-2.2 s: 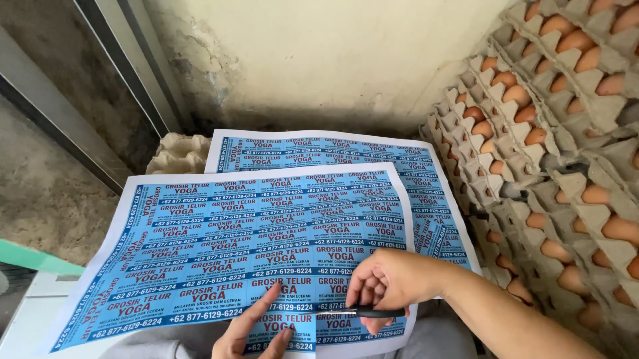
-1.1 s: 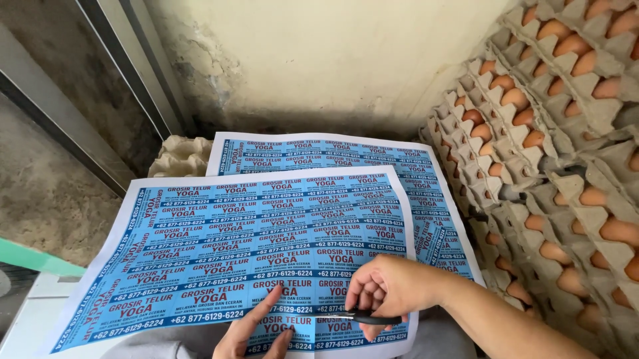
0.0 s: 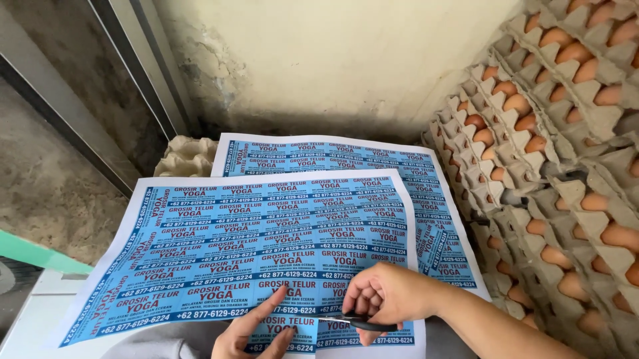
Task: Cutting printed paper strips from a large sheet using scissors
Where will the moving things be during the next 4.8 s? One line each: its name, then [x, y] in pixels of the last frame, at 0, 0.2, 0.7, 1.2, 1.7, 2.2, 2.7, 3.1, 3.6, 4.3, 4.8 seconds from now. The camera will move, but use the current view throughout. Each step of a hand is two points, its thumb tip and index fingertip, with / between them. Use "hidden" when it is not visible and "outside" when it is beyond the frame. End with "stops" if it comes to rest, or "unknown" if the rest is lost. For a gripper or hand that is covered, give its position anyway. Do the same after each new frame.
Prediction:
black-handled scissors: [352, 319] [352, 319] [351, 317] [350, 320] [350, 320] [347, 321] [346, 318] [343, 322] [343, 323] [339, 323] [336, 325]
left hand: [293, 331]/[281, 290] [292, 331]/[282, 289] [291, 330]/[280, 288] [294, 332]/[282, 289] [293, 332]/[281, 289] [296, 332]/[284, 290] [281, 327]/[269, 295] [284, 334]/[276, 298] stops
right hand: [357, 335]/[346, 316] [355, 331]/[345, 315] [357, 327]/[343, 314] [352, 331]/[340, 319] [351, 327]/[342, 318] [351, 325]/[342, 318] [350, 324]/[340, 316] [351, 339]/[336, 319] [351, 328]/[337, 319] [343, 330]/[335, 322] [337, 332]/[333, 325]

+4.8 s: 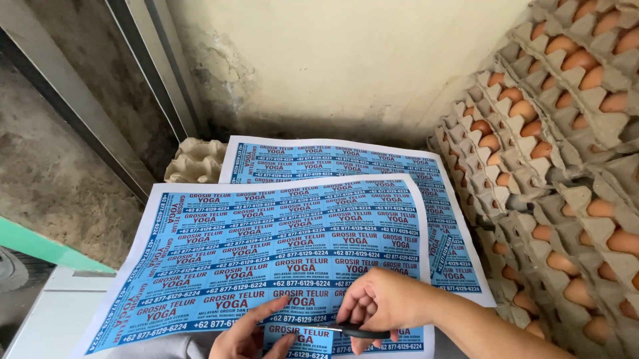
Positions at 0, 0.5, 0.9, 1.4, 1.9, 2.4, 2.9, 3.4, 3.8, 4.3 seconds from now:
black-handled scissors: [343, 329] [339, 330] [336, 328] [335, 328] [332, 328] [333, 326] [330, 327] [327, 329] [330, 330] [443, 315]
large blue printed label sheet with notched edge: [277, 258] [278, 258] [279, 258] [276, 257] [275, 256] [275, 256] [277, 257] [277, 259] [275, 258] [237, 233]
left hand: [295, 337]/[287, 301] [296, 338]/[287, 301] [295, 339]/[286, 299] [294, 337]/[285, 298] [292, 339]/[284, 298] [293, 340]/[285, 298] [295, 340]/[288, 298] [294, 341]/[286, 299] [292, 341]/[283, 295] [268, 297]/[249, 252]
right hand: [345, 336]/[340, 329] [343, 343]/[337, 329] [346, 347]/[337, 325] [343, 348]/[335, 329] [342, 350]/[333, 325] [341, 338]/[334, 323] [339, 344]/[332, 326] [335, 352]/[329, 328] [341, 347]/[334, 326] [450, 339]/[438, 303]

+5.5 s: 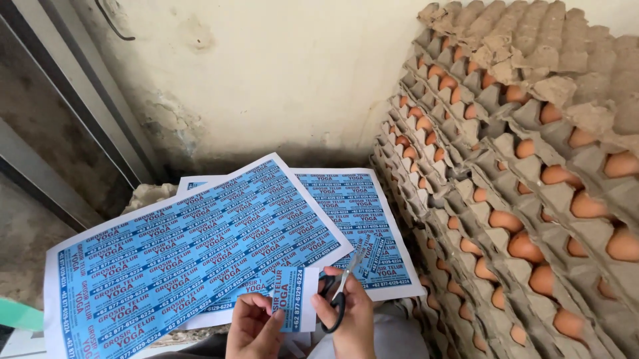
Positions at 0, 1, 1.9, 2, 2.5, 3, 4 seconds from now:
black-handled scissors: [340, 285] [319, 310] [301, 317] [302, 318] [301, 317] [302, 322] [303, 324]
small blue printed label: [291, 299] [277, 263] [280, 272] [281, 272] [280, 272] [280, 273] [283, 280]
left hand: [280, 312]/[268, 308] [286, 286]/[277, 263] [291, 294]/[283, 271] [292, 294]/[284, 271] [291, 294]/[283, 272] [290, 295]/[283, 271] [294, 305]/[286, 280]
right hand: [313, 294]/[326, 271] [306, 321]/[309, 299] [291, 331]/[292, 314] [290, 330]/[291, 315] [292, 328]/[290, 315] [288, 333]/[292, 320] [290, 334]/[295, 321]

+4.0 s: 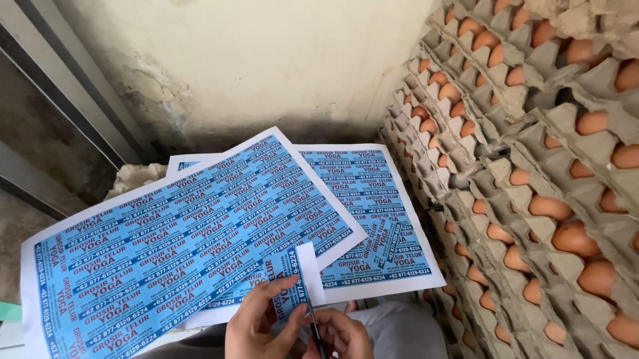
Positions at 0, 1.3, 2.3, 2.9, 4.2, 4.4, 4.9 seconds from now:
black-handled scissors: [313, 325] [314, 329] [313, 330] [316, 338] [316, 342] [318, 345] [320, 347]
small blue printed label: [292, 281] [293, 289] [291, 290] [295, 300] [296, 305] stops
left hand: [305, 309]/[295, 280] [296, 298]/[290, 271] [294, 301]/[285, 274] [300, 311]/[291, 283] [295, 302]/[292, 285] [300, 306]/[297, 287] [299, 305]/[296, 288]
right hand: [300, 337]/[305, 321] [299, 342]/[306, 323] [293, 347]/[306, 324] [304, 340]/[314, 325] [296, 340]/[308, 330] [311, 325]/[304, 320] [303, 333]/[308, 327]

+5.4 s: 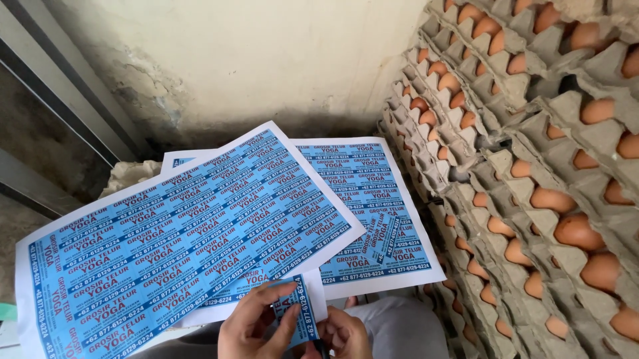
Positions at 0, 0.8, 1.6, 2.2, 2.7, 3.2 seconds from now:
small blue printed label: [297, 310] [300, 318] [302, 322] stops
left hand: [300, 308]/[295, 290] [303, 314]/[299, 296] [302, 315]/[300, 300] stops
right hand: [308, 329]/[302, 311] [304, 331]/[303, 305] [310, 314]/[301, 309] [305, 343]/[304, 311] [313, 317]/[301, 316] [312, 323]/[303, 316]

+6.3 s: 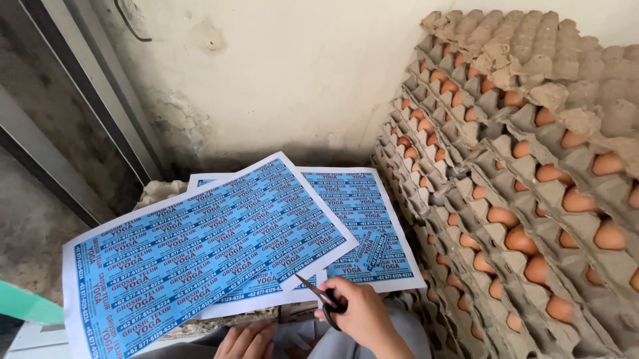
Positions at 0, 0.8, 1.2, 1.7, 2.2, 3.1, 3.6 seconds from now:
black-handled scissors: [323, 296] [343, 326] [377, 287] [371, 252] [386, 276] [381, 300] outside
large blue printed label sheet with notched edge: [203, 251] [204, 255] [202, 258] [202, 256] [217, 256] [213, 268] [211, 275]
left hand: [272, 338]/[277, 325] [291, 306]/[293, 294] [281, 312]/[286, 296] [273, 311]/[282, 302] [274, 322]/[278, 314] [294, 311]/[289, 306] [298, 319]/[292, 307]
right hand: [314, 315]/[320, 291] [328, 340]/[338, 316] [364, 296]/[377, 275] [364, 264]/[377, 246] [376, 273]/[374, 261] [361, 303]/[369, 284] outside/[380, 358]

